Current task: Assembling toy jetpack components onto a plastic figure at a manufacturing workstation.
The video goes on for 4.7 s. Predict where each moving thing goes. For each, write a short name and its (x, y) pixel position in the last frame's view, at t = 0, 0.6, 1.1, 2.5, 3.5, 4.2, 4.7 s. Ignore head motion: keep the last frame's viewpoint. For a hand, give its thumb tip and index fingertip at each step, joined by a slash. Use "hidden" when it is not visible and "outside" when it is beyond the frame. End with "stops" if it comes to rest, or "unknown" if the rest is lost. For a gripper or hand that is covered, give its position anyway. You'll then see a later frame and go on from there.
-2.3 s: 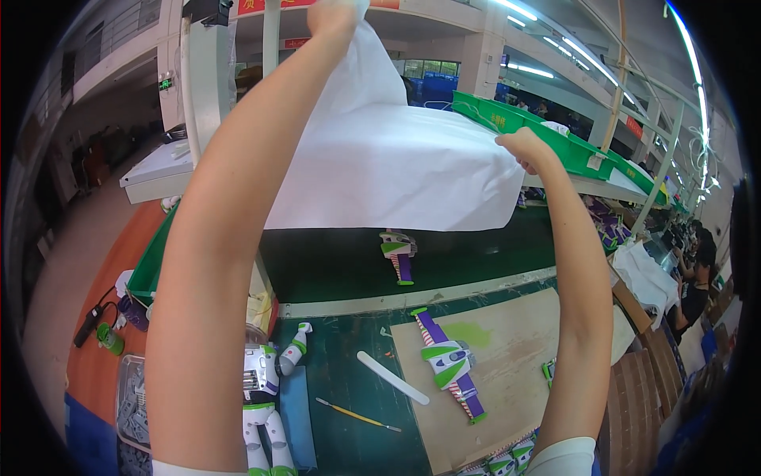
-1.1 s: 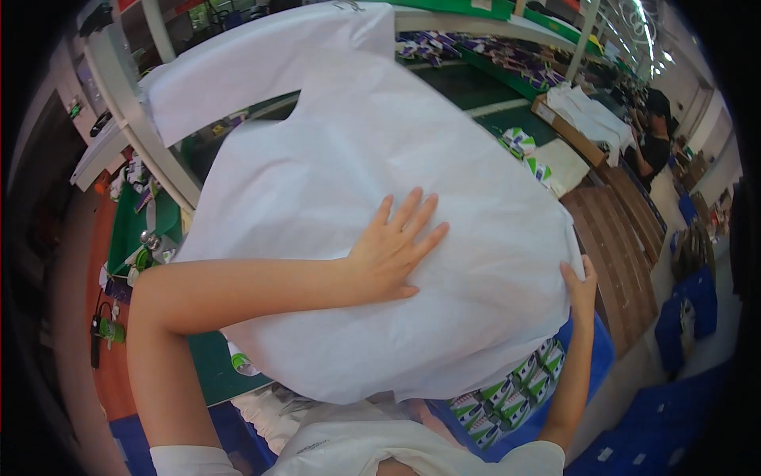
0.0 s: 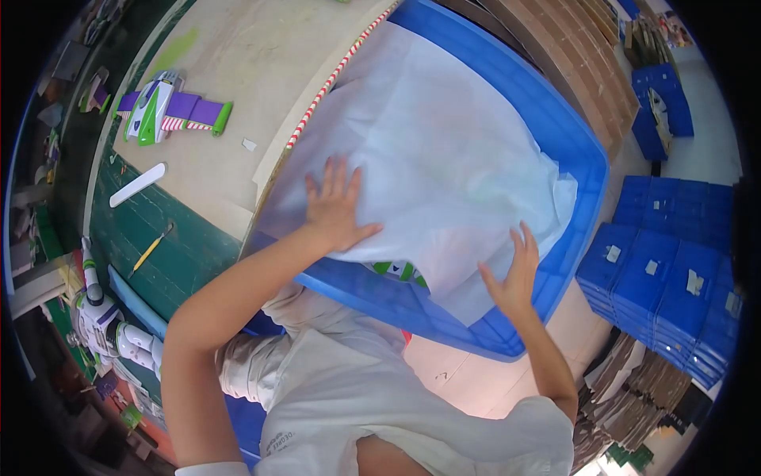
large white paper sheet: (422, 167) (436, 175) (430, 177) (233, 348) stops
toy jetpack with purple wings: (152, 109) (152, 109) (152, 109) (128, 141) (70, 328) (78, 331) (123, 343)
flat white sanding file: (138, 184) (138, 184) (138, 184) (138, 184) (154, 317) (157, 309) (149, 269)
left hand: (371, 228)/(356, 168) (324, 218)/(314, 156) (309, 225)/(313, 164) (155, 161)/(170, 150) (137, 383)/(108, 332) (149, 376)/(113, 338) (158, 395)/(155, 381)
right hand: (490, 262)/(521, 231) (472, 319)/(467, 311) (532, 203)/(547, 190) (190, 135)/(191, 129) (148, 331)/(130, 352) (151, 338)/(134, 357) (57, 267)/(74, 262)

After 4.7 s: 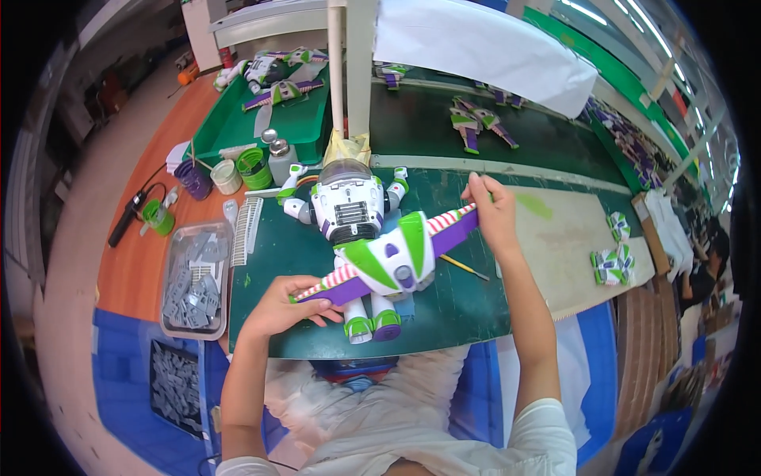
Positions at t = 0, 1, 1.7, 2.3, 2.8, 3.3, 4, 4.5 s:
toy jetpack with purple wings: (395, 256) (395, 158) (356, 200) (357, 198) (353, 198) (361, 195) (443, 256) (525, 327)
flat white sanding file: (452, 268) (498, 241) stops
left hand: (330, 303)/(337, 294) (280, 229)/(324, 210) (309, 226)/(316, 221) (327, 205)/(325, 196) (310, 185)/(313, 168) (336, 197)/(331, 177) (445, 281)/(408, 228) (517, 364)/(518, 304)
right hand: (474, 179)/(468, 198) (403, 162)/(402, 153) (351, 181)/(345, 162) (344, 169)/(347, 155) (346, 166)/(353, 153) (410, 187)/(393, 172) (488, 286)/(483, 261) (537, 336)/(542, 322)

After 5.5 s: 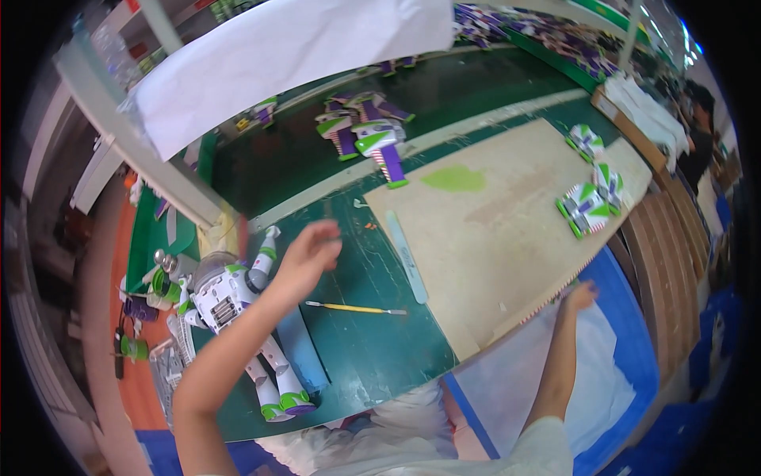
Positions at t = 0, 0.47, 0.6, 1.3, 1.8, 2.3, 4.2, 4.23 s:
toy jetpack with purple wings: (379, 138) (379, 138) (379, 138) (477, 278) (418, 326) (286, 386) (217, 353) (217, 353)
toy jetpack with purple wings: (337, 124) (332, 128) (334, 126) (403, 227) stops
toy jetpack with purple wings: (371, 106) (371, 106) (363, 106) (457, 198) stops
flat white sanding file: (407, 256) (407, 256) (407, 256) hidden hidden hidden (342, 281) (339, 281)
left hand: (339, 247)/(337, 226) (348, 134)/(339, 142) (352, 131)/(348, 137) (450, 253)/(413, 243) (366, 417)/(376, 397) (218, 395)/(238, 406) (248, 401)/(253, 399) (249, 402)/(252, 398)
right hand: (592, 280)/(594, 289) (404, 111)/(424, 108) (376, 108)/(398, 106) (464, 233)/(469, 231) (488, 243)/(474, 234) (364, 303)/(364, 318) (365, 268)/(356, 247) (361, 268)/(353, 248)

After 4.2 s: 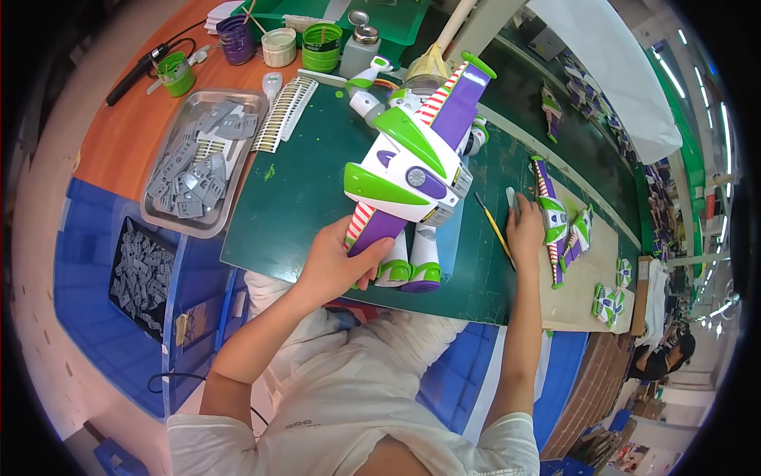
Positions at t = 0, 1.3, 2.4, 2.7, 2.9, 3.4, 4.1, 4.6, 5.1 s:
toy jetpack with purple wings: (408, 169) (423, 163) (467, 202) (468, 173) (547, 132) (415, 152) (424, 121) (436, 123) (452, 128)
flat white sanding file: (512, 211) (458, 254) (473, 226) stops
Buzz Lightyear plastic figure: (410, 208) (410, 208) (410, 208) (410, 208) (410, 208) (410, 208) (420, 163) (433, 163) (433, 163)
left hand: (390, 246)/(380, 241) (413, 257)/(403, 236) (351, 110)/(339, 162) (389, 92)/(441, 112) (379, 115)/(446, 128) (364, 124)/(391, 138) (396, 115)/(391, 109) (327, 73)/(344, 69) (441, 138)/(445, 99)
right hand: (516, 213)/(522, 196) (435, 247)/(429, 227) (479, 233)/(483, 169) (487, 182)/(481, 148) (553, 149)/(546, 125) (427, 176)/(467, 124) (443, 107)/(444, 83) (454, 101)/(450, 84) (512, 110)/(505, 103)

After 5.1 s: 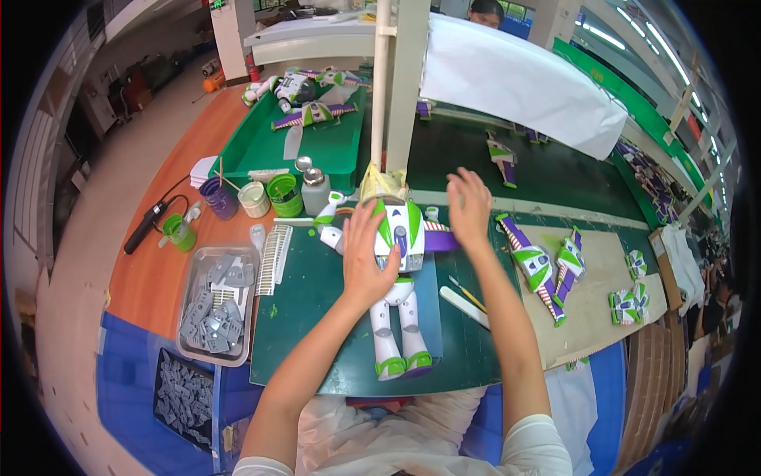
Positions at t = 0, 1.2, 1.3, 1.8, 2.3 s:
toy jetpack with purple wings: (400, 236) (503, 321) (506, 322) (518, 335) (505, 328)
left hand: (392, 249)/(382, 217) (482, 339)/(492, 325) (487, 340)/(495, 328) (473, 286)/(460, 295) (482, 334)/(496, 315)
right hand: (449, 193)/(445, 187) (521, 333)/(534, 289) (523, 337)/(537, 292) (540, 358)/(556, 310) (526, 351)/(547, 304)

